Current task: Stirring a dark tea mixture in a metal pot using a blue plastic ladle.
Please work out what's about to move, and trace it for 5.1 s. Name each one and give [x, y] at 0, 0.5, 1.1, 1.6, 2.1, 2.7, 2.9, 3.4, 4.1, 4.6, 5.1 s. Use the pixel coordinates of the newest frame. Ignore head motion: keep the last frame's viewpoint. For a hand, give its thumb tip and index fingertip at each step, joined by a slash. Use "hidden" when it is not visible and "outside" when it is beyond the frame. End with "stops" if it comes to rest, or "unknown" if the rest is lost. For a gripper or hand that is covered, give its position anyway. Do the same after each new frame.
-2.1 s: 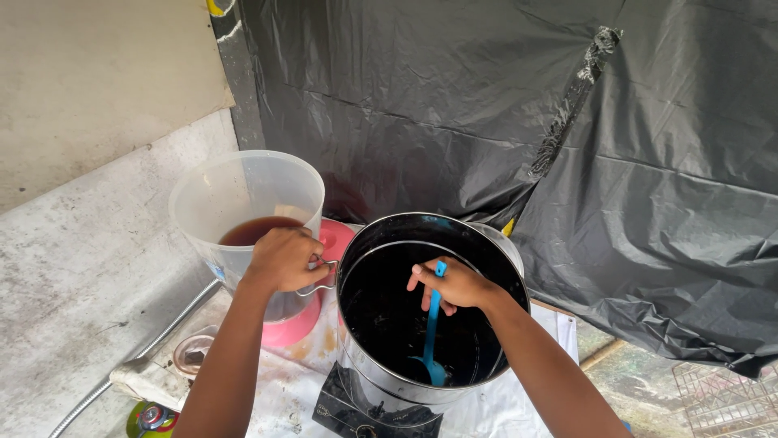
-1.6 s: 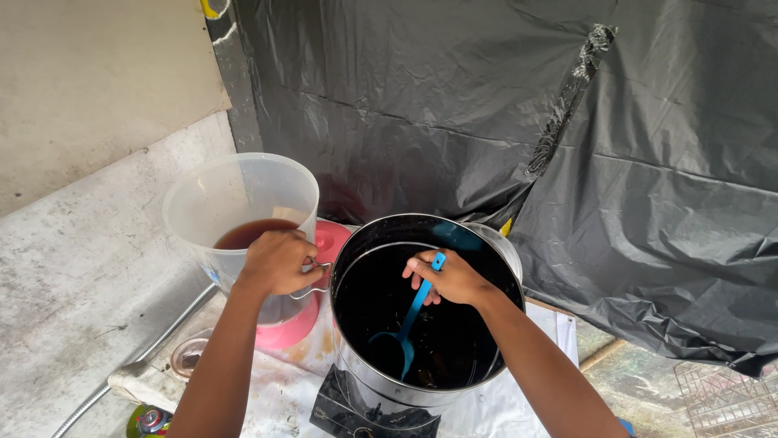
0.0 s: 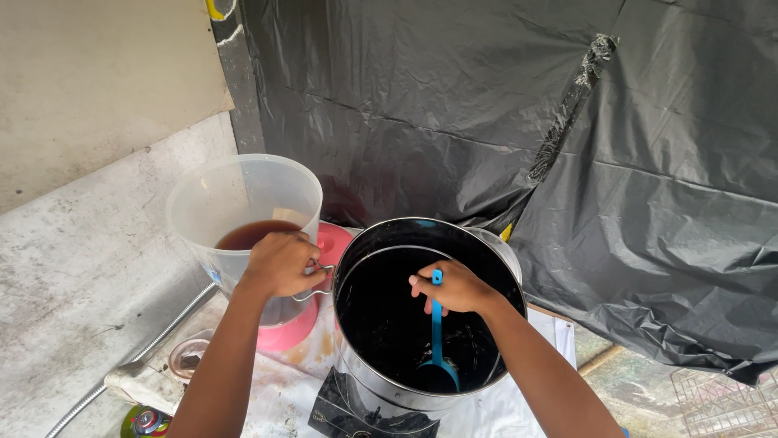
blue plastic ladle: [436, 332] [417, 330] [403, 305] [425, 299] [437, 318] [426, 332] [414, 328] [401, 301] [428, 296] [439, 318] [426, 331]
right hand: [415, 282]/[412, 297] [408, 265]/[405, 297] [406, 261]/[407, 286] [416, 260]/[416, 282] [413, 271]/[418, 288] [408, 279]/[409, 302] [407, 269]/[407, 295] [408, 261]/[406, 282] [418, 257]/[422, 281] [418, 270]/[420, 291] [404, 275]/[407, 306]

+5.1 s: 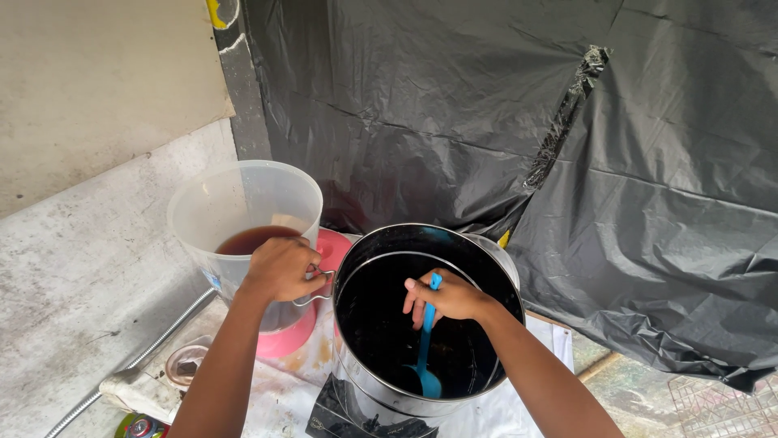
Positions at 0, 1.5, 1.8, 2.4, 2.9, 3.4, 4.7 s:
blue plastic ladle: [425, 337] [437, 311] [441, 326] [425, 339] [408, 321] [417, 310] [433, 338]
right hand: [404, 281]/[406, 312] [423, 277]/[424, 291] [423, 283]/[422, 298] [406, 286]/[401, 305] [406, 272]/[398, 287] [411, 270]/[412, 283] [409, 295]/[407, 297]

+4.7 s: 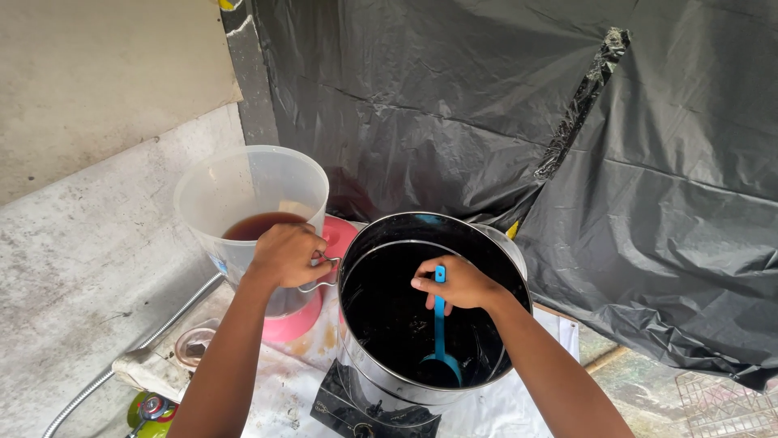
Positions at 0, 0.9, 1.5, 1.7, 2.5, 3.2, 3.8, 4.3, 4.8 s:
blue plastic ladle: [439, 327] [408, 298] [429, 293] [438, 300] [430, 328] [411, 295] [438, 306] [436, 329] [411, 313]
right hand: [416, 283]/[414, 286] [412, 260]/[411, 278] [418, 265]/[421, 282] [420, 264]/[421, 282] [414, 277]/[407, 295] [414, 262]/[409, 275] [420, 271]/[418, 285] [413, 277]/[408, 299] [417, 256]/[405, 276]

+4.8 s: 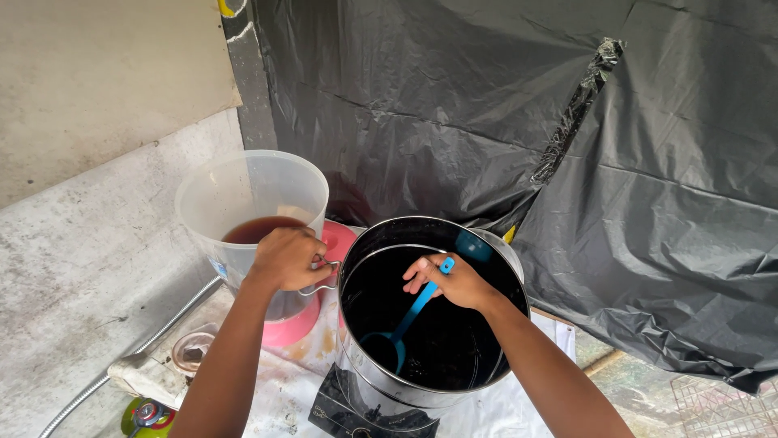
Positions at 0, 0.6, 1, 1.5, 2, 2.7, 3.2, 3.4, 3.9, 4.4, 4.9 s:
blue plastic ladle: [411, 315] [426, 298] [440, 307] [441, 333] [421, 322] [418, 293] [434, 303] [437, 313] [439, 329] [417, 316] [420, 294]
right hand: [416, 259]/[404, 279] [420, 260]/[415, 277] [423, 266]/[421, 284] [415, 278]/[408, 302] [421, 257]/[406, 289] [417, 263]/[411, 278] [414, 274]/[416, 294] [411, 279]/[414, 296] [421, 261]/[410, 294] [427, 247]/[411, 276] [420, 255]/[417, 274]

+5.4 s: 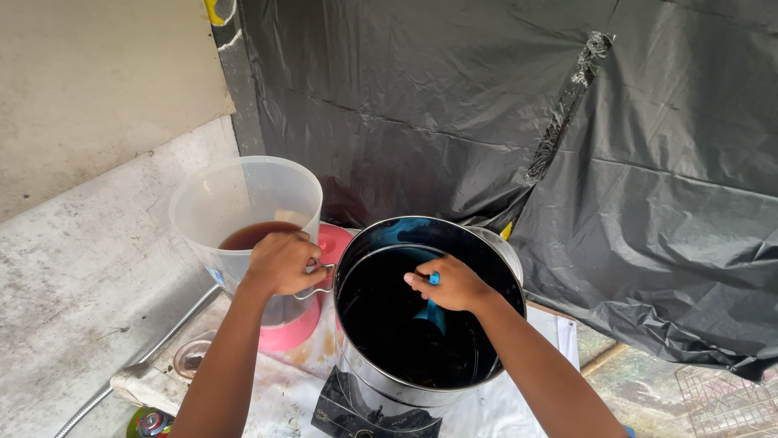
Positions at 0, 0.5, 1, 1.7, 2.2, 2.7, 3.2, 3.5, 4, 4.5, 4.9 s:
blue plastic ladle: [432, 304] [438, 328] [416, 318] [414, 292] [430, 299] [438, 321] [428, 326] [420, 319] [408, 318] [412, 302] [428, 296]
right hand: [409, 279]/[414, 292] [408, 273]/[409, 298] [416, 254]/[402, 282] [410, 257]/[408, 268] [411, 270]/[412, 286] [411, 279]/[409, 292] [409, 276]/[410, 294] [416, 252]/[404, 282] [409, 264]/[412, 300] [412, 266]/[417, 290] [418, 261]/[430, 289]

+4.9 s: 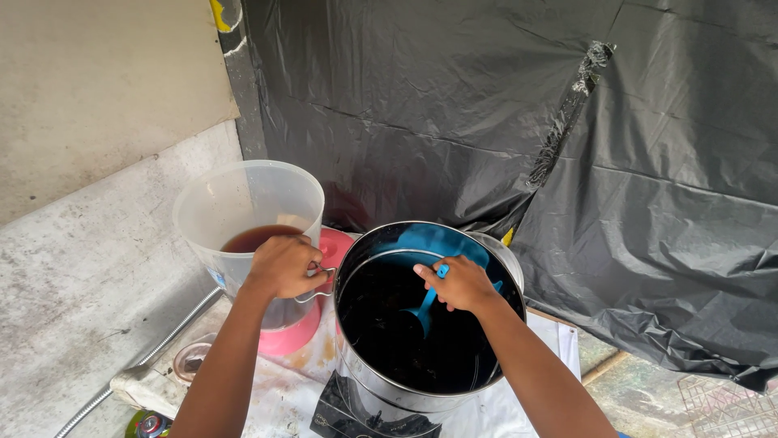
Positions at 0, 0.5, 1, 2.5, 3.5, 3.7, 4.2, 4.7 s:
blue plastic ladle: [428, 301] [436, 319] [425, 330] [432, 304] [402, 330] [397, 320] [413, 297] [429, 306]
right hand: [418, 265]/[430, 293] [411, 273]/[432, 312] [416, 267]/[420, 315] [417, 277]/[429, 301] [408, 273]/[401, 315] [405, 275]/[403, 305] [413, 269]/[419, 287] [415, 278]/[427, 301]

